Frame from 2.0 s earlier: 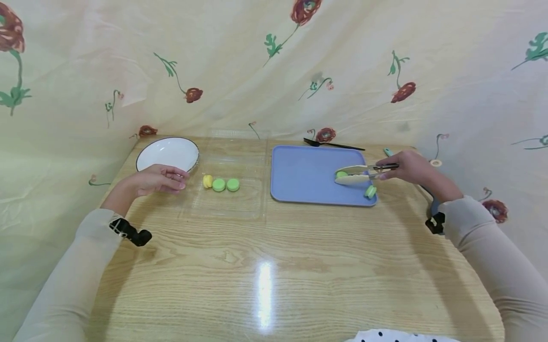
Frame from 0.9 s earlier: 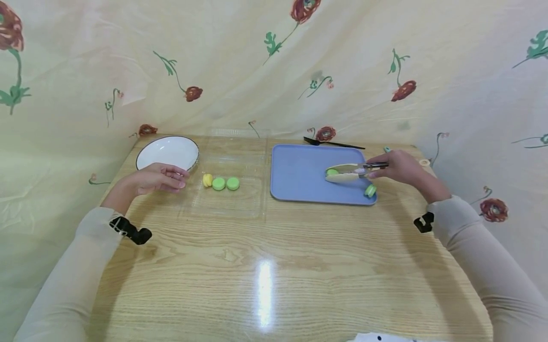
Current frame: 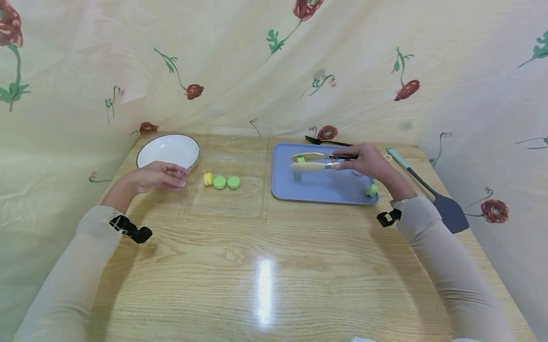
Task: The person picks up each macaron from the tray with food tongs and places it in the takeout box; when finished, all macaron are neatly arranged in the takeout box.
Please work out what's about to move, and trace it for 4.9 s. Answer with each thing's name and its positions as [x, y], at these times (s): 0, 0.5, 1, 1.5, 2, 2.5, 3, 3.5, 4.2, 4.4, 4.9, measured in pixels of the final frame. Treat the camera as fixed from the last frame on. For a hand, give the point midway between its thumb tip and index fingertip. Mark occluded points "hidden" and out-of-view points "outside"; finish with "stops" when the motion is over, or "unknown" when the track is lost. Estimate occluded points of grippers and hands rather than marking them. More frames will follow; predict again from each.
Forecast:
cream-tipped metal tongs: [329, 161] [311, 156] [279, 163] [256, 172] [241, 176] [232, 183] [231, 185] [231, 183] [245, 175] [255, 170] [291, 163]
green macaron: [301, 161] [284, 155] [253, 164] [230, 176] [215, 183] [208, 189] stops
right hand: [343, 161] [326, 156] [294, 163] [270, 172] [255, 176] [246, 183] [243, 184] [243, 182] [259, 174] [269, 170] [303, 162]

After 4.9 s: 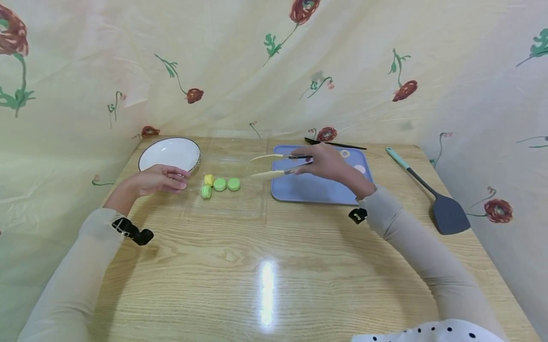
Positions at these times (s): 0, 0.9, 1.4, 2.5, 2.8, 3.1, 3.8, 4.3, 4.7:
cream-tipped metal tongs: [289, 164] [361, 162] [387, 166] [393, 168] [394, 169] [394, 169] [381, 164] [353, 161] [317, 160]
pink macaron: [360, 169] [360, 169] [360, 169] [360, 169] [358, 171] [358, 171] [344, 165] [314, 161] [278, 164]
right hand: [301, 164] [373, 162] [401, 167] [406, 168] [408, 169] [407, 169] [394, 165] [366, 161] [329, 159]

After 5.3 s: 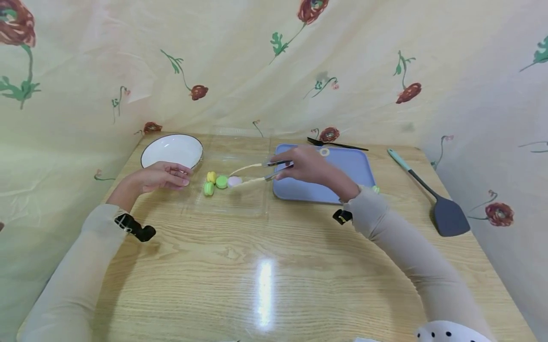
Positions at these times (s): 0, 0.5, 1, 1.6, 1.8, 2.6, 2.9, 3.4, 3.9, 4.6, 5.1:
cream-tipped metal tongs: [267, 172] [250, 177] [250, 181] [263, 172] [280, 167] [373, 166] [396, 172] [412, 179] [411, 181] [405, 180] [382, 173]
pink macaron: [235, 181] [221, 191] [220, 196] stops
green macaron: [376, 190] [376, 190] [376, 190] [376, 190] [376, 190] [376, 190] [376, 190] [376, 190] [374, 190] [370, 186] [345, 178]
right hand: [282, 170] [264, 178] [262, 181] [278, 172] [294, 168] [386, 167] [410, 173] [426, 180] [426, 183] [419, 181] [395, 174]

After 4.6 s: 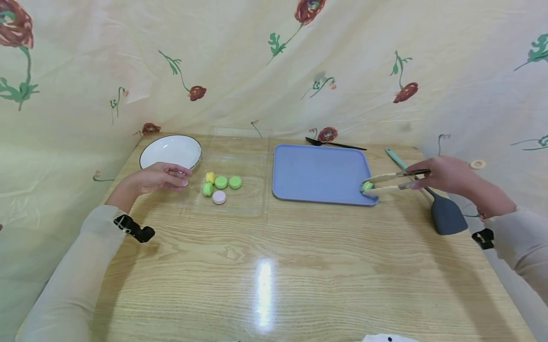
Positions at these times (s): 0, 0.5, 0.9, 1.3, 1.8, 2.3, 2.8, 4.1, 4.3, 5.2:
cream-tipped metal tongs: [402, 180] [380, 172] [350, 166] [324, 160] [297, 160] [277, 168] [267, 173] [263, 180] [263, 180] [272, 170]
green macaron: [367, 186] [343, 178] [314, 172] [287, 167] [262, 168] [245, 178] [238, 186] [237, 194] stops
right hand: [417, 181] [393, 173] [363, 166] [337, 159] [311, 159] [292, 167] [282, 173] [277, 179] [277, 179] [284, 170]

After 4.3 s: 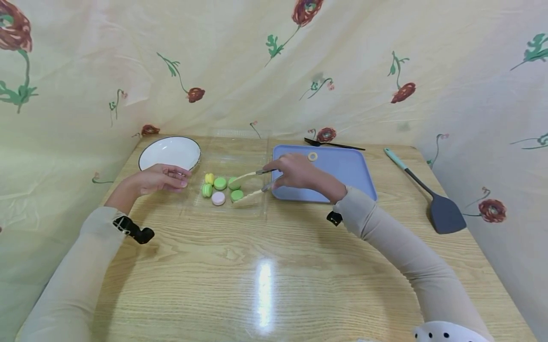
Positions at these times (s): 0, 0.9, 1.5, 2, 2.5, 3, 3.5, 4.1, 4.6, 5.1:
cream-tipped metal tongs: [262, 181] [270, 170] [301, 174] [334, 197] [338, 220] stops
right hand: [276, 180] [283, 171] [314, 174] [344, 196] [348, 218] [351, 218] [353, 217] [343, 189] [303, 147] [283, 138]

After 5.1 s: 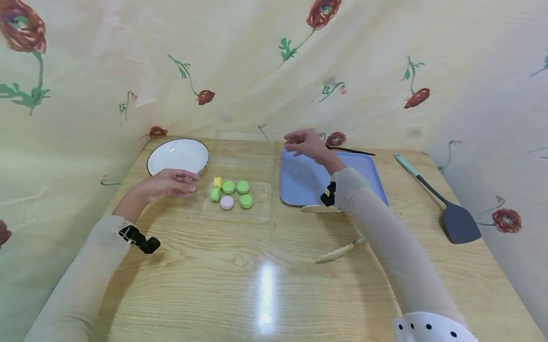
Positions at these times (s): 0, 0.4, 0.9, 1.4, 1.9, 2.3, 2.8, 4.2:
right hand: [293, 142] [291, 144] [291, 142] [288, 133] [288, 139] [291, 158] [289, 178] [287, 191]

